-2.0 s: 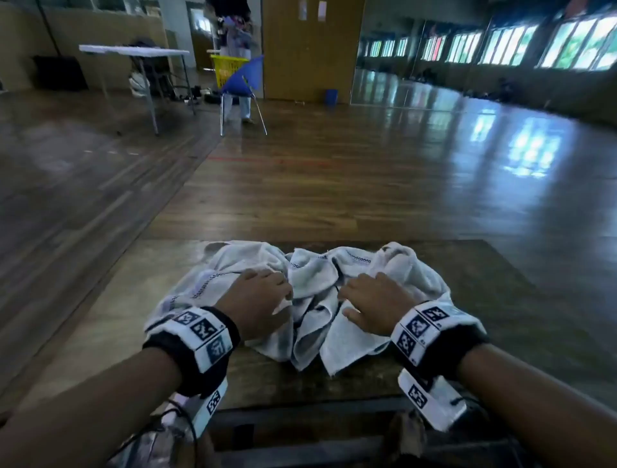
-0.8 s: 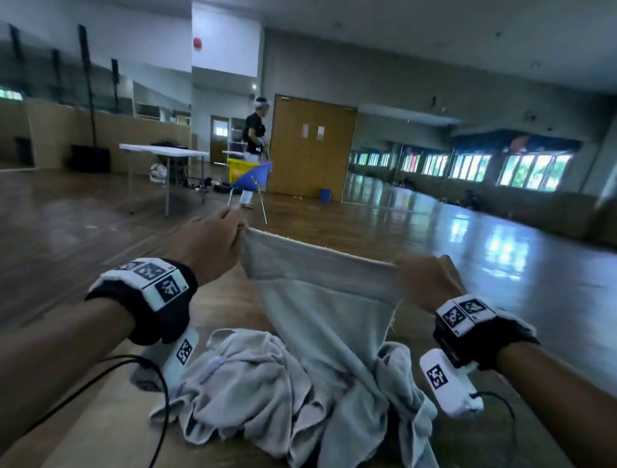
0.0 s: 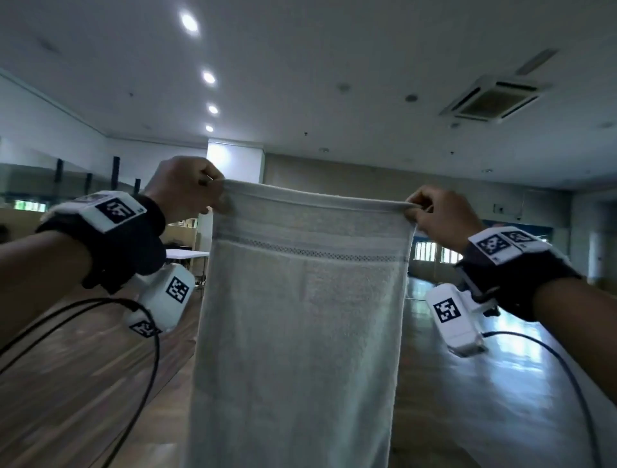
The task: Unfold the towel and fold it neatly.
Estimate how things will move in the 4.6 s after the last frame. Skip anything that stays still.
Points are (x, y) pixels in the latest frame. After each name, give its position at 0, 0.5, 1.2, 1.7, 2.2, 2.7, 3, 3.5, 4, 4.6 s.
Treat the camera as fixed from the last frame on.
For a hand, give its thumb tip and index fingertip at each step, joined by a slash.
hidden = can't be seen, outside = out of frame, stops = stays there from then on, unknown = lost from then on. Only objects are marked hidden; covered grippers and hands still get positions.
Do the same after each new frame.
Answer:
light grey towel with checkered stripe: (301, 347) (285, 341) (280, 415) (280, 383) (297, 383) (293, 401) outside outside stops
left hand: (221, 183)/(224, 186) (226, 220)/(225, 219) (222, 310)/(223, 312) (221, 259)/(222, 262) (219, 250)/(219, 259) (223, 274)/(224, 274) (212, 364)/(219, 356) outside outside outside
right hand: (406, 211)/(404, 210) (370, 237)/(368, 236) (358, 317)/(355, 317) (361, 275)/(359, 276) (382, 264)/(381, 266) (369, 283)/(368, 283) (362, 350)/(359, 349) outside outside outside

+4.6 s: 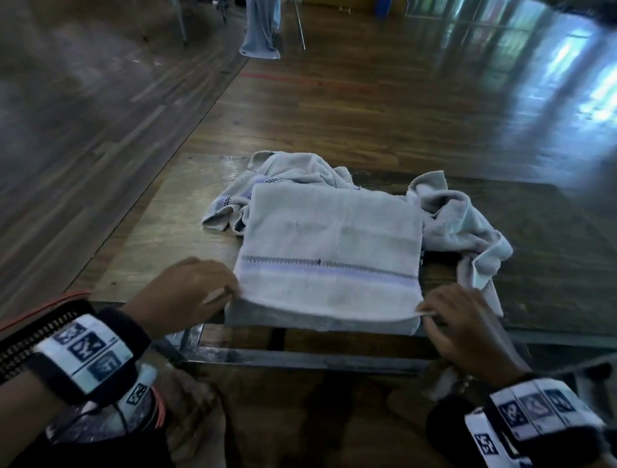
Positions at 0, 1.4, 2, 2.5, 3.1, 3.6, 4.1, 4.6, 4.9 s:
light grey towel with checkered stripe: (331, 256) (327, 255) (329, 254) (337, 242) (393, 255) (336, 274) (327, 292) (329, 273) (328, 286)
left hand: (230, 302)/(238, 297) (233, 320)/(239, 295) (234, 303)/(240, 302) (209, 233)/(213, 230) outside (221, 199)/(223, 202) (220, 329)/(229, 318) (236, 262)/(235, 264) (238, 288)/(235, 294)
right hand: (427, 317)/(424, 312) (400, 349)/(400, 314) (414, 328)/(409, 318) (465, 291)/(458, 268) outside (474, 221)/(462, 216) (419, 345)/(416, 337) (427, 285)/(427, 280) (427, 310)/(426, 306)

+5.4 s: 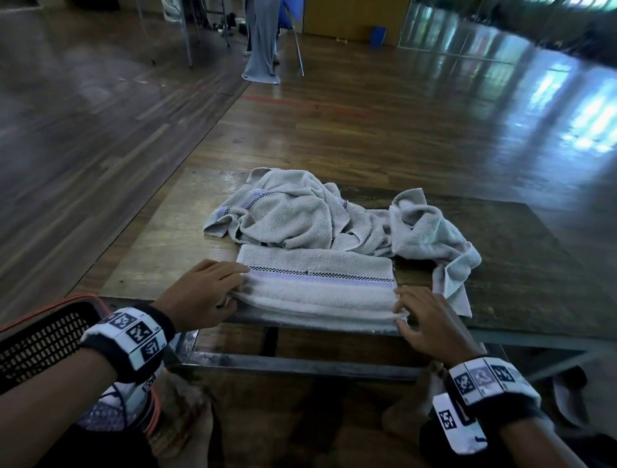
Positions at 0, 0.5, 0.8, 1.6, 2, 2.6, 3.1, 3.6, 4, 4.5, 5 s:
light grey towel with checkered stripe: (316, 285) (317, 286) (314, 271) (316, 267) (314, 266) (316, 267) (316, 268) (313, 282) (313, 319) (317, 295) (311, 296)
left hand: (235, 302)/(242, 287) (273, 281)/(263, 252) (280, 264)/(265, 235) (235, 281)/(245, 275) (236, 275)/(242, 271) (239, 280)/(245, 273) (236, 284)/(240, 278) (226, 292)/(228, 287) (216, 270)/(222, 267) (265, 263)/(268, 235) (276, 287)/(268, 254)
right hand: (398, 325)/(395, 313) (360, 291)/(367, 267) (356, 271)/(365, 250) (392, 302)/(382, 293) (392, 298)/(387, 293) (392, 299)/(385, 293) (397, 311)/(389, 297) (400, 316)/(398, 305) (413, 287)/(408, 280) (367, 256)/(372, 242) (346, 291)/(356, 264)

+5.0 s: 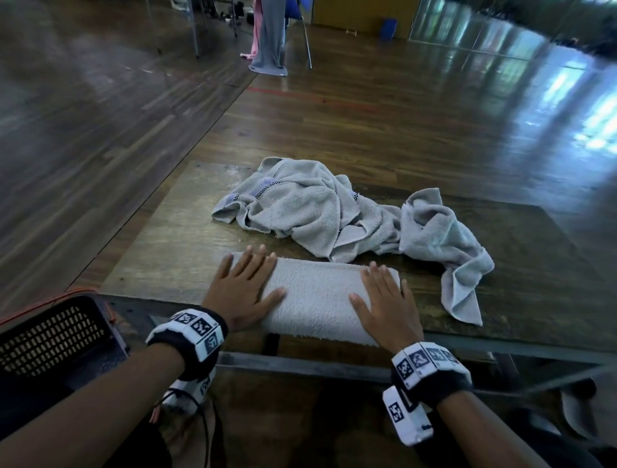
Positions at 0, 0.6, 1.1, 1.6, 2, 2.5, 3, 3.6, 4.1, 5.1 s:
light grey towel with checkered stripe: (316, 299) (307, 297) (268, 276) (272, 274) (280, 272) (327, 301) (300, 292) (296, 297) (307, 280) (342, 313)
left hand: (281, 289)/(273, 254) (293, 324)/(281, 301) (256, 287)/(254, 263) (310, 362)/(324, 323) (339, 349)/(339, 336) (329, 301)/(325, 298) (260, 286)/(251, 299) (264, 289)/(251, 287) (259, 245)/(255, 243) (327, 271)/(331, 264)
right hand: (354, 295)/(364, 267) (366, 299)/(377, 271) (345, 305)/(344, 283) (359, 278)/(360, 270) (363, 281)/(367, 282) (391, 272)/(380, 253) (307, 240)/(306, 239) (298, 251)/(305, 254) (330, 233)/(333, 217) (370, 278)/(372, 270)

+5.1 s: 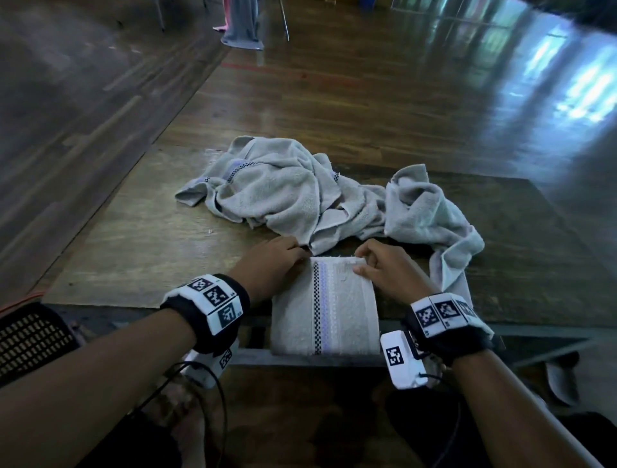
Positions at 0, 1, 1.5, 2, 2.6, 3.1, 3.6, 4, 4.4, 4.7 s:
light grey towel with checkered stripe: (325, 306) (325, 304) (327, 302) (326, 301) (331, 304) (329, 298) (327, 298) (327, 294) (312, 339) (273, 346)
left hand: (306, 261)/(311, 253) (302, 261)/(311, 253) (293, 258)/(288, 260) (292, 253)/(287, 256) (319, 276)/(324, 265) (321, 272)/(312, 243) (286, 273)/(268, 269) (299, 269)/(286, 284) (274, 332)/(276, 329) (214, 347)/(227, 336)
right hand: (353, 266)/(355, 257) (359, 263)/(360, 260) (361, 258)/(363, 258) (360, 256)/(365, 257) (356, 259)/(354, 258) (343, 268)/(353, 243) (357, 272)/(372, 295) (357, 276)/(365, 285) (356, 347)/(348, 326) (338, 348)/(331, 301)

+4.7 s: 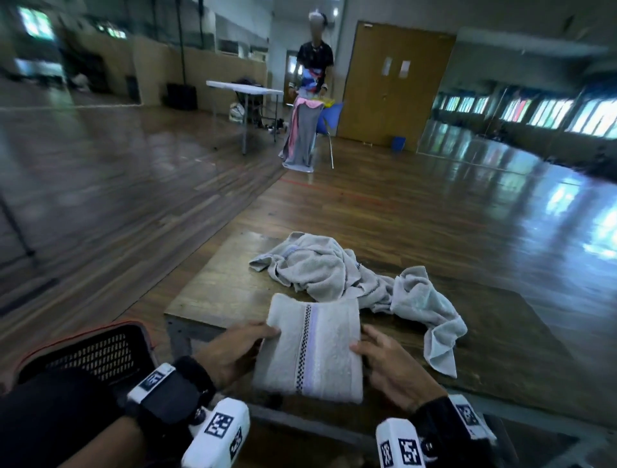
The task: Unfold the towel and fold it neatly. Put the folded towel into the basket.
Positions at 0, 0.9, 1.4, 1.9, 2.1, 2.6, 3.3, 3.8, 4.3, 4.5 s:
light grey towel with checkered stripe: (310, 347) (98, 376) (109, 406) (107, 402) (108, 406) (108, 406) (108, 406) hidden hidden hidden
left hand: (281, 336)/(286, 337) (50, 383)/(53, 378) (74, 415)/(79, 416) (82, 408)/(68, 400) (96, 404)/(86, 393) (95, 410)/(84, 418) (177, 259)/(162, 262) (290, 270)/(281, 266) (288, 282)/(289, 275) (285, 290)/(289, 280)
right hand: (348, 347)/(347, 328) (138, 351)/(128, 349) (133, 388)/(132, 387) (122, 386)/(131, 366) (116, 398)/(124, 378) (115, 399)/(128, 400) (242, 266)/(250, 270) (337, 280)/(338, 281) (314, 290)/(316, 285) (320, 293)/(320, 294)

